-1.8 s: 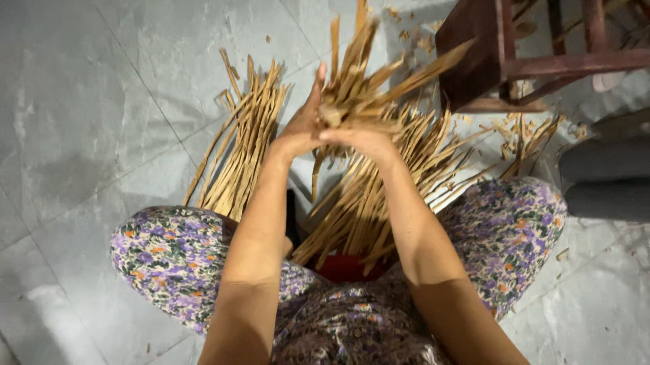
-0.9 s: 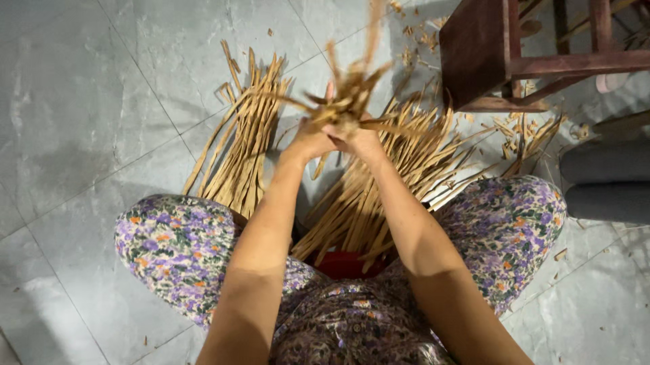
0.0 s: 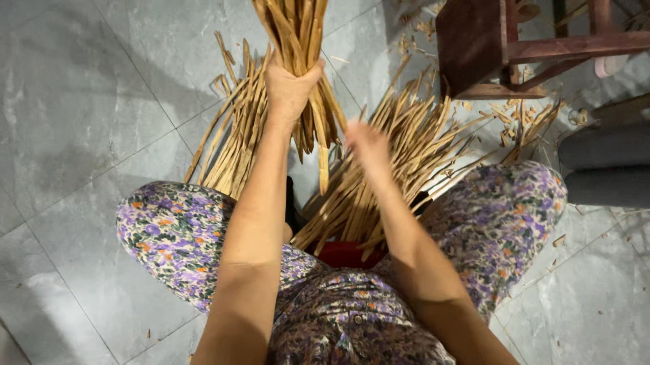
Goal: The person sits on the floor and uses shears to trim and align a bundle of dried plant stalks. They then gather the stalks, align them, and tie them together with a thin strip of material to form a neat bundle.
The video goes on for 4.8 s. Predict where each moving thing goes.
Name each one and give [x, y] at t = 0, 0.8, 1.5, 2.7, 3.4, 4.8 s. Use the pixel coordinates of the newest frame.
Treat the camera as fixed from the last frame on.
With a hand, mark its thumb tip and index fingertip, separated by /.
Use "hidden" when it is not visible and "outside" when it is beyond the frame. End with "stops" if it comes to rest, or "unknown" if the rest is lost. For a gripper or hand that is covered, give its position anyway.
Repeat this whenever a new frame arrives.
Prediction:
bundle of dried stalks: [300, 61] [338, 65] [347, 73] [249, 115] [244, 126] [244, 126]
bundle of dried stalks: hidden hidden hidden [376, 164] [380, 157] [369, 124]
left hand: [321, 65]/[311, 53] [350, 98]/[335, 69] [338, 92]/[329, 80] [296, 106]/[268, 84] [364, 188]/[350, 160] [357, 159]/[351, 110]
right hand: [350, 119]/[347, 133] [333, 123]/[361, 89] [340, 100]/[351, 77] [423, 153]/[427, 153] [372, 162]/[373, 157] [340, 146]/[347, 129]

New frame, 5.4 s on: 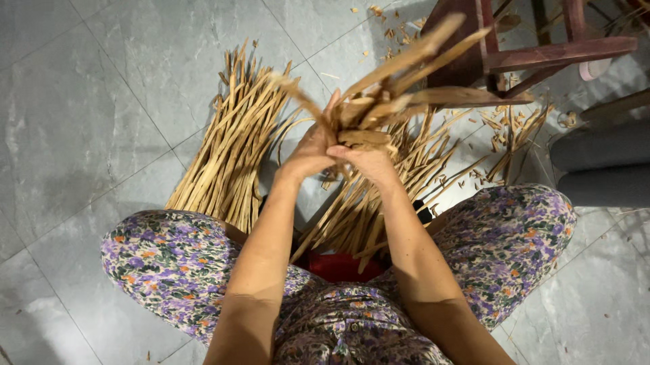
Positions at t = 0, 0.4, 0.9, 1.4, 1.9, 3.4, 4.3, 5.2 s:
bundle of dried stalks: [357, 120] [360, 117] [351, 118] [403, 103] [239, 94] [229, 132] [234, 128] [234, 128]
bundle of dried stalks: hidden hidden hidden hidden [366, 172] [366, 172] [366, 172] [366, 157]
left hand: [351, 160]/[333, 96] [347, 155]/[329, 87] [345, 143]/[332, 94] [368, 150]/[354, 112] [246, 111]/[232, 97] [237, 162]/[205, 155] [271, 152]/[238, 120] [369, 175]/[358, 170]
right hand: [328, 151]/[335, 132] [328, 148]/[342, 115] [325, 147]/[335, 130] [370, 106]/[387, 88] [345, 119]/[353, 101] [307, 176]/[301, 164] [376, 153]/[375, 150] [357, 173]/[371, 167]

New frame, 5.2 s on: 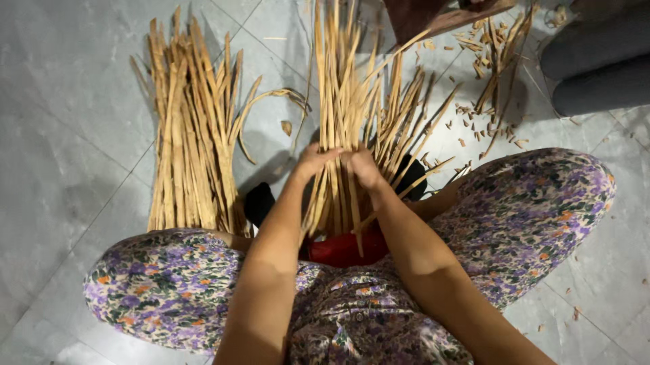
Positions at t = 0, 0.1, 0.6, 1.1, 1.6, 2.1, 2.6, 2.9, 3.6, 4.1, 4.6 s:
bundle of dried stalks: [340, 127] [339, 113] [369, 81] [342, 95] [325, 106] [332, 116] [338, 106] [328, 113] [315, 82] [277, 84] [309, 58]
left hand: [349, 146]/[336, 141] [344, 140]/[333, 132] [348, 134]/[330, 83] [332, 150]/[308, 86] [332, 155]/[318, 101] [340, 147]/[329, 105] [335, 132]/[322, 107] [339, 145]/[316, 100] [333, 116]/[288, 61] [307, 94]/[286, 76] [326, 108]/[297, 76]
right hand: [335, 148]/[349, 134] [333, 137]/[350, 123] [343, 120]/[347, 100] [330, 137]/[333, 112] [322, 134]/[320, 124] [314, 131]/[321, 122] [329, 147]/[306, 125] [306, 148]/[310, 120] [313, 139]/[309, 87] [310, 129]/[310, 115] [307, 131]/[306, 106]

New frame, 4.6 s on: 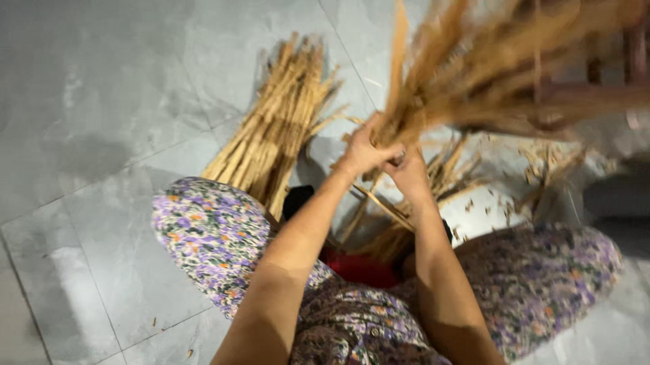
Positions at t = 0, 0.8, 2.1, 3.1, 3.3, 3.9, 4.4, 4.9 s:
bundle of dried stalks: [411, 106] [379, 98] [282, 131] stops
bundle of dried stalks: [432, 185] [432, 185] [432, 185] [431, 184] [431, 177] [434, 161] [465, 144] [453, 154]
pair of dried stalks: [384, 205] [384, 205] [384, 205] [384, 205] [384, 205] [384, 205] [372, 129] [400, 132]
left hand: [401, 148]/[389, 117] [385, 114]/[371, 98] [294, 166]/[256, 141] [276, 111]/[235, 114] [275, 108]/[237, 110] [365, 193]/[356, 189] [374, 113]/[386, 123] [413, 163]/[408, 123]
right hand: [377, 160]/[385, 141] [364, 156]/[377, 121] [430, 188]/[431, 178] [395, 196]/[439, 199] [393, 200]/[434, 193] [395, 179]/[398, 176] [417, 149]/[428, 139] [395, 160]/[405, 142]

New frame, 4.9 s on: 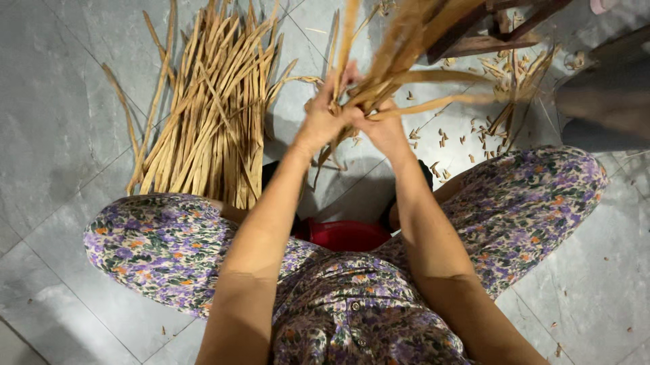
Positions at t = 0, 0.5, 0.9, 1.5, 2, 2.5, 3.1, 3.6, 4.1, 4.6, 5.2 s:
bundle of dried stalks: [374, 89] [370, 95] [368, 96] [366, 95] [378, 88] [375, 87] [404, 78] [413, 78] [411, 63] [269, 89] [262, 92]
long dried stalk: [347, 100] [347, 100] [347, 100] [347, 100] [347, 100] [347, 100] [347, 100] [347, 100] [347, 100] [347, 100] [321, 54]
left hand: [366, 110]/[350, 62] [372, 121]/[358, 75] [379, 125]/[365, 77] [373, 130]/[356, 61] [389, 117]/[365, 50] [376, 125]/[349, 61] [383, 121]/[355, 45] [386, 126]/[372, 77] [384, 124]/[369, 91] [290, 84]/[285, 80] [280, 100]/[276, 96]
right hand: [348, 110]/[353, 87] [355, 128]/[358, 89] [353, 131]/[351, 110] [347, 124]/[348, 95] [347, 113]/[351, 90] [352, 116]/[359, 83] [357, 99]/[374, 61] [356, 105]/[373, 69] [379, 68]/[399, 38] [319, 122]/[332, 115] [327, 118]/[331, 115]

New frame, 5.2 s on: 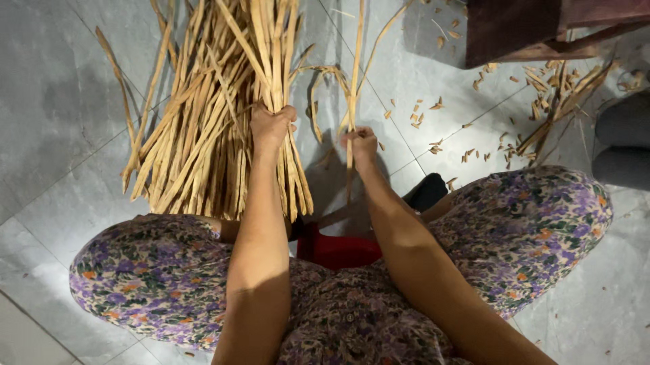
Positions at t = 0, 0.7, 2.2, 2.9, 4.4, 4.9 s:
bundle of dried stalks: [274, 96] [281, 74] [365, 129] [350, 154] [261, 139] [318, 130]
long dried stalk: [353, 101] [355, 222] [328, 312] hidden hidden hidden
single dried stalk: hidden hidden hidden [430, 104] hidden [449, 56]
left hand: [294, 104]/[289, 97] [300, 82]/[283, 62] [370, 159]/[372, 144] [347, 191]/[371, 178] [275, 142]/[282, 125] [341, 143]/[343, 113]
right hand: [343, 122]/[347, 117] [361, 116]/[358, 112] [370, 106]/[345, 105] [433, 85]/[414, 73] unknown

